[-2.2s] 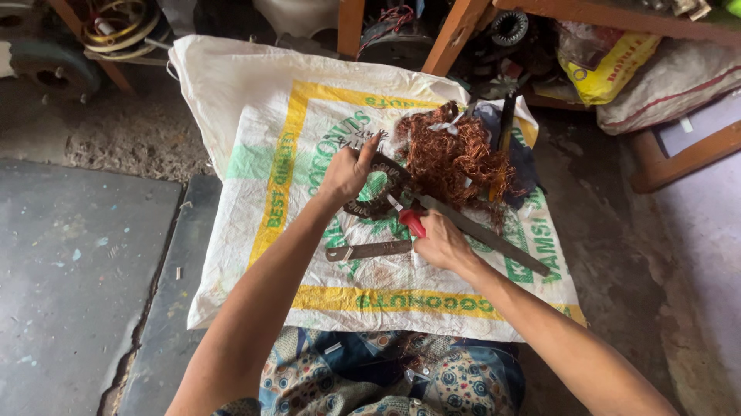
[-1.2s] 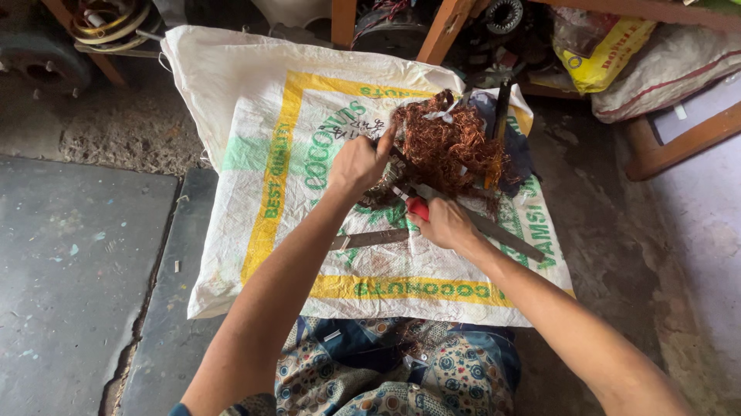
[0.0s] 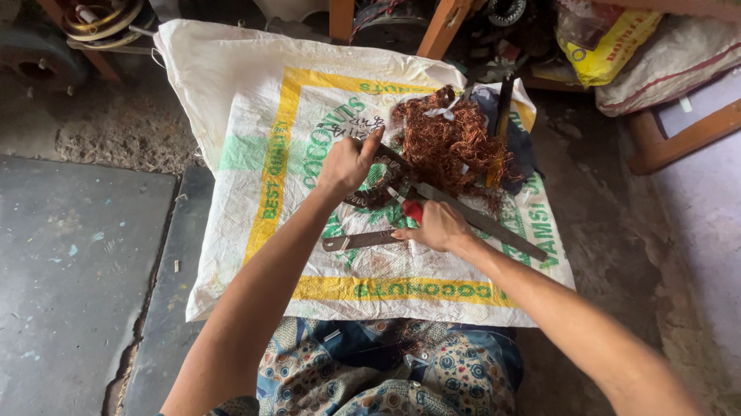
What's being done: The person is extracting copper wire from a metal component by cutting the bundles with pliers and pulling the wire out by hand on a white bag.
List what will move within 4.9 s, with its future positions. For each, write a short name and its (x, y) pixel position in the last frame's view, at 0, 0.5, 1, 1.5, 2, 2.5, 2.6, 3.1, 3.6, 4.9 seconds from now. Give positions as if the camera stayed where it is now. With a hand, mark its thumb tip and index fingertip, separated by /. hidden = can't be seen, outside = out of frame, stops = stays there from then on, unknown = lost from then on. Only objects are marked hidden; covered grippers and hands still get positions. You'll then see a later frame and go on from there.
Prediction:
red-handled cutting pliers: (413, 210) (410, 219) (411, 218) (410, 217) (411, 216) (412, 214) (415, 210) (416, 220) (431, 222) (420, 221)
left hand: (377, 132)/(354, 165) (374, 142)/(356, 176) (375, 139)/(356, 174) (371, 135)/(359, 173) (372, 132)/(356, 168) (362, 128)/(369, 145) (364, 128)/(370, 135) (382, 138)/(355, 173) (381, 137)/(357, 171) (375, 175)/(371, 173)
right hand: (398, 237)/(429, 229) (390, 236)/(413, 220) (396, 224)/(417, 211) (390, 238)/(424, 215) (395, 236)/(427, 208) (407, 219)/(420, 214) (411, 222)/(413, 211) (442, 244)/(429, 237) (433, 240)/(424, 227) (422, 231)/(410, 231)

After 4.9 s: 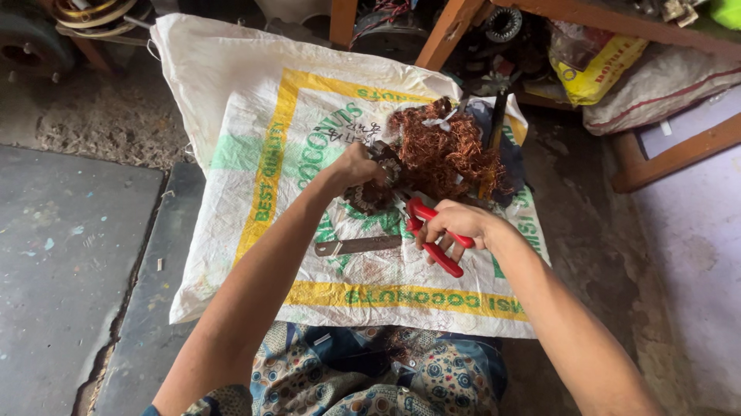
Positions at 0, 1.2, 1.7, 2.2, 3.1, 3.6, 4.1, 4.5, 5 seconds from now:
red-handled cutting pliers: (428, 226) (412, 224) (409, 220) (411, 219) (411, 218) (430, 231) (423, 224) stops
left hand: (381, 178)/(378, 176) (371, 186)/(379, 178) (369, 186)/(375, 183) (368, 179)/(377, 173) (366, 180)/(371, 175) (371, 179)/(378, 167) stops
right hand: (430, 237)/(417, 236) (420, 246)/(422, 251) (416, 243)/(415, 240) (394, 231)/(413, 229) (395, 245)/(409, 222) (418, 237)/(423, 230) (423, 241)/(424, 221) (421, 249)/(419, 236) (418, 243)/(419, 234)

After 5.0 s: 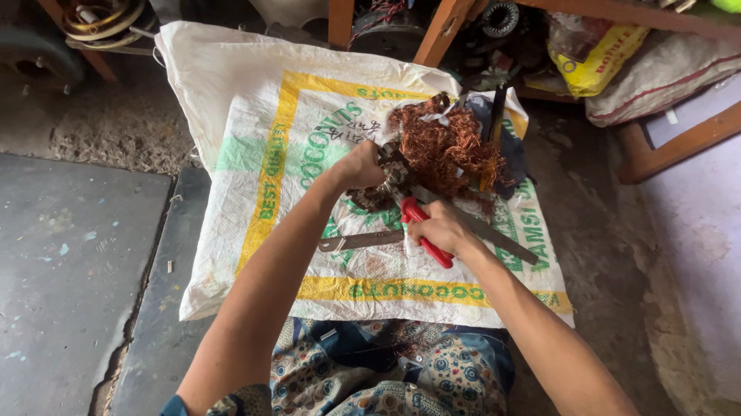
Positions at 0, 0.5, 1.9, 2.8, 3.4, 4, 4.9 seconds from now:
red-handled cutting pliers: (420, 223) (446, 229) (430, 238) (424, 228) (413, 216) (410, 213) (420, 225)
left hand: (367, 176)/(374, 170) (363, 174)/(371, 169) (382, 163)/(383, 160) (387, 142)/(385, 140) (389, 145)/(393, 153) (394, 146)/(396, 149) (400, 145)/(392, 158)
right hand: (414, 240)/(415, 231) (438, 243)/(436, 239) (429, 248)/(423, 236) (427, 244)/(417, 236) (421, 230)/(421, 235) (402, 219)/(412, 226) (404, 230)/(410, 227)

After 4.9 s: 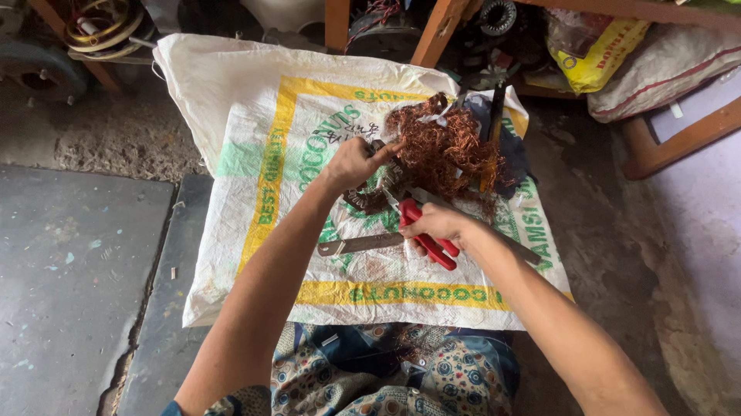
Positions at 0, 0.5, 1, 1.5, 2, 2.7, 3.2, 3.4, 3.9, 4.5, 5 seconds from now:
left hand: (397, 147)/(390, 160) (401, 162)/(405, 144) (395, 157)/(404, 146) (398, 149)/(373, 170) (392, 156)/(408, 142) (401, 150)/(369, 168) (393, 146)/(367, 162) (388, 145)/(364, 164) (384, 143)/(360, 165) (384, 150)/(354, 174) (385, 152)/(364, 168)
right hand: (403, 232)/(410, 228) (427, 235)/(424, 211) (434, 249)/(417, 239) (434, 242)/(418, 237) (414, 234)/(418, 219) (424, 236)/(435, 225) (446, 247)/(447, 245) (443, 244)/(439, 235) (418, 231)/(423, 220) (426, 250)/(418, 246) (433, 244)/(427, 230)

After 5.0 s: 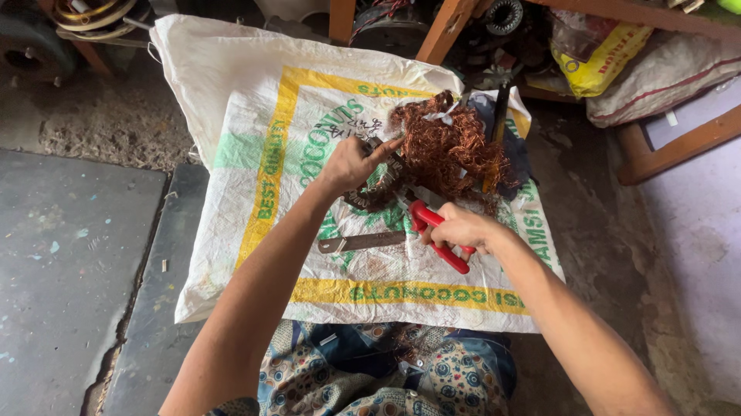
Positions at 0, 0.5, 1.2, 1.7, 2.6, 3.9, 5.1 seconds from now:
red-handled cutting pliers: (432, 226) (424, 211) (410, 217) (414, 211) (411, 211) (430, 225) (437, 210)
left hand: (394, 149)/(370, 165) (389, 149)/(377, 168) (381, 144)/(353, 168) (402, 148)/(385, 165) (397, 144)/(365, 165) (379, 143)/(371, 157) (367, 144)/(368, 156)
right hand: (438, 244)/(432, 229) (445, 229)/(438, 228) (425, 238)/(416, 231) (416, 223)/(426, 210) (400, 238)/(425, 230) (440, 244)/(444, 224) (456, 237)/(451, 230)

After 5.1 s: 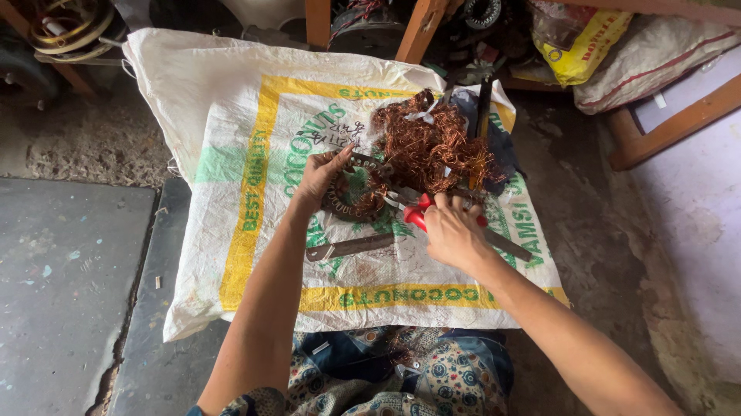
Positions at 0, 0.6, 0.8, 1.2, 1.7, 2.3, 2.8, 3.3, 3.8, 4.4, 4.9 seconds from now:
red-handled cutting pliers: (424, 214) (413, 213) (418, 217) (408, 211) (405, 213) (402, 216) (403, 214) (403, 214) (413, 211) (415, 214) (417, 204)
right hand: (444, 239)/(440, 233) (431, 233)/(426, 228) (424, 238)/(410, 238) (419, 237)/(423, 229) (412, 226)/(417, 226) (385, 246)/(418, 205) (392, 242)/(416, 226) (395, 238)/(414, 231) (406, 226)/(414, 227) (428, 232)/(419, 220) (446, 219)/(421, 217)

